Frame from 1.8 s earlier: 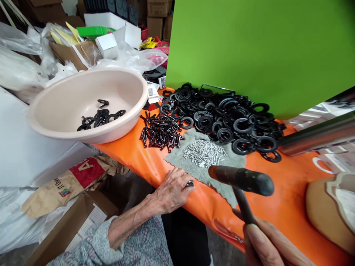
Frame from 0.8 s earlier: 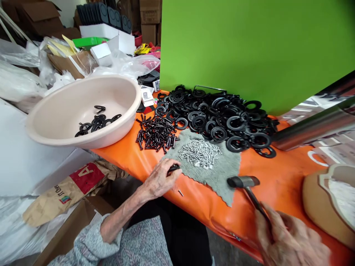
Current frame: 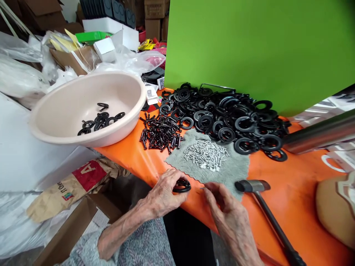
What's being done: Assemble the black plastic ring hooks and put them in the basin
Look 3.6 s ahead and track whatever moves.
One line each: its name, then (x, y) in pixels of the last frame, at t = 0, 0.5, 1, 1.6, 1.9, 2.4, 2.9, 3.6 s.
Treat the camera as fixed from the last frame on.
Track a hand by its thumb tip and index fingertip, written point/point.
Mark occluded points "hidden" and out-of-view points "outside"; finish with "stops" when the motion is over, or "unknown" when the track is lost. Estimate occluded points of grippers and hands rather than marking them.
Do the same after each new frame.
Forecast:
black plastic ring hook with stem: (181, 185) (183, 187) (184, 190) (185, 192) (185, 187) (185, 194) (183, 194) (185, 197)
small silver pin: (202, 188) (193, 188) (189, 190) (204, 182) (204, 182) hidden hidden (194, 195)
left hand: (186, 191)/(189, 186) (186, 193)/(190, 189) (180, 195)/(188, 193) (183, 192)/(186, 193) (182, 191)/(186, 196) (181, 191)/(183, 196) (183, 192)/(180, 193) (184, 193)/(183, 195)
right hand: (204, 188)/(203, 188) (195, 189)/(194, 191) (192, 192)/(191, 196) (198, 191)/(194, 182) (192, 192)/(186, 190) (209, 187)/(202, 179) (207, 182)/(205, 185) (197, 195)/(198, 202)

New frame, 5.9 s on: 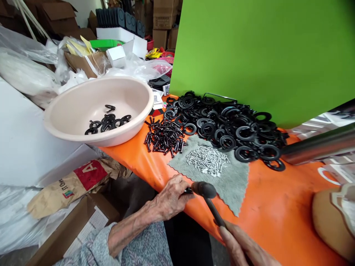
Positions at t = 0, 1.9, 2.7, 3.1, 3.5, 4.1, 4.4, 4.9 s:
black plastic ring hook with stem: (187, 192) (185, 190) (187, 189) (111, 113) hidden hidden hidden hidden
short black plastic stem: hidden hidden hidden hidden hidden hidden (158, 156) (184, 180)
left hand: (193, 196)/(196, 199) (187, 192)/(191, 193) (190, 193)/(192, 194) (121, 110)/(117, 107) (145, 143)/(145, 146) (150, 146)/(149, 148) (161, 155)/(161, 160) (191, 179)/(185, 182)

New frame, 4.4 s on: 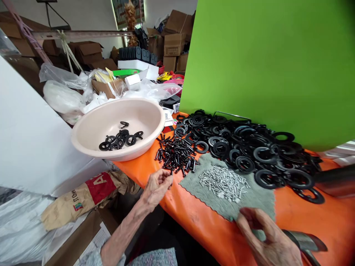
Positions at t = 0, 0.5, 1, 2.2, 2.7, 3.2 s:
short black plastic stem: (169, 175) (197, 205) (195, 213) (219, 229) hidden hidden
left hand: (172, 175)/(172, 180) (206, 205)/(199, 208) (208, 212)/(195, 213) (227, 211)/(213, 207) (251, 173)/(260, 172) (222, 197)/(215, 214)
right hand: (238, 215)/(238, 216) (219, 237)/(217, 234) (214, 233)/(212, 235) (227, 235)/(219, 238) unknown

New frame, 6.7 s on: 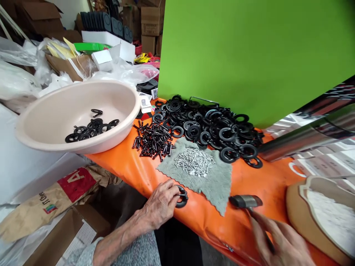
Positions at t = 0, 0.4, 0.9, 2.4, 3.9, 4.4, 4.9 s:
black plastic ring: (180, 197) (179, 194) (178, 192) (179, 205) (175, 262) (173, 264) (169, 237)
short black plastic stem: (179, 194) (177, 188) (176, 189) (175, 201) hidden hidden hidden
left hand: (177, 195)/(180, 201) (175, 191)/(175, 196) (177, 189)/(176, 194) (180, 201)/(177, 207) (169, 259)/outside (165, 262)/outside (167, 231)/(165, 238)

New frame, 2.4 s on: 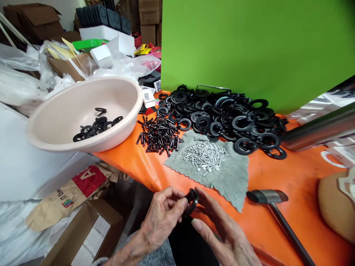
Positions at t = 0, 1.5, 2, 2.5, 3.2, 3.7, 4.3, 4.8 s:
black plastic ring: (190, 202) (189, 261) (187, 262) (181, 235) (174, 207) (173, 207) (172, 211) (186, 244)
short black plastic stem: (186, 198) hidden hidden hidden (170, 201) (169, 201) (170, 204) (183, 235)
small silver pin: (205, 174) (205, 174) (205, 174) (205, 174) (199, 185) (194, 196) (187, 208) (199, 237)
left hand: (191, 198)/(188, 204) (182, 258)/outside (178, 260)/outside (179, 229)/(177, 235) (171, 197)/(168, 206) (171, 198)/(170, 206) (170, 200)/(170, 208) (180, 229)/(178, 242)

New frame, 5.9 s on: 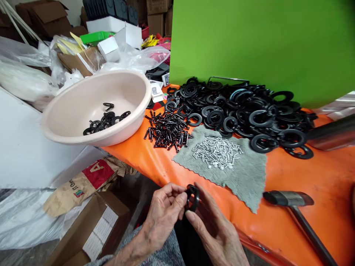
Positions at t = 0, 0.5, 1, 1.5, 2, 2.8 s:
black plastic ring: (191, 201) (191, 213) (180, 200) (177, 194) (178, 200) (181, 212)
short black plastic stem: (186, 193) (182, 192) (178, 191) (177, 187) (169, 191) (172, 199)
left hand: (190, 192)/(188, 196) (190, 206)/(189, 212) (184, 190)/(180, 197) (180, 183)/(173, 193) (177, 190)/(174, 197) (178, 198)/(177, 205)
right hand: (188, 211)/(190, 186) (194, 232)/(192, 201) (220, 183)/(214, 179) (208, 163)/(207, 164) (209, 162)/(203, 164) (200, 205)/(200, 204)

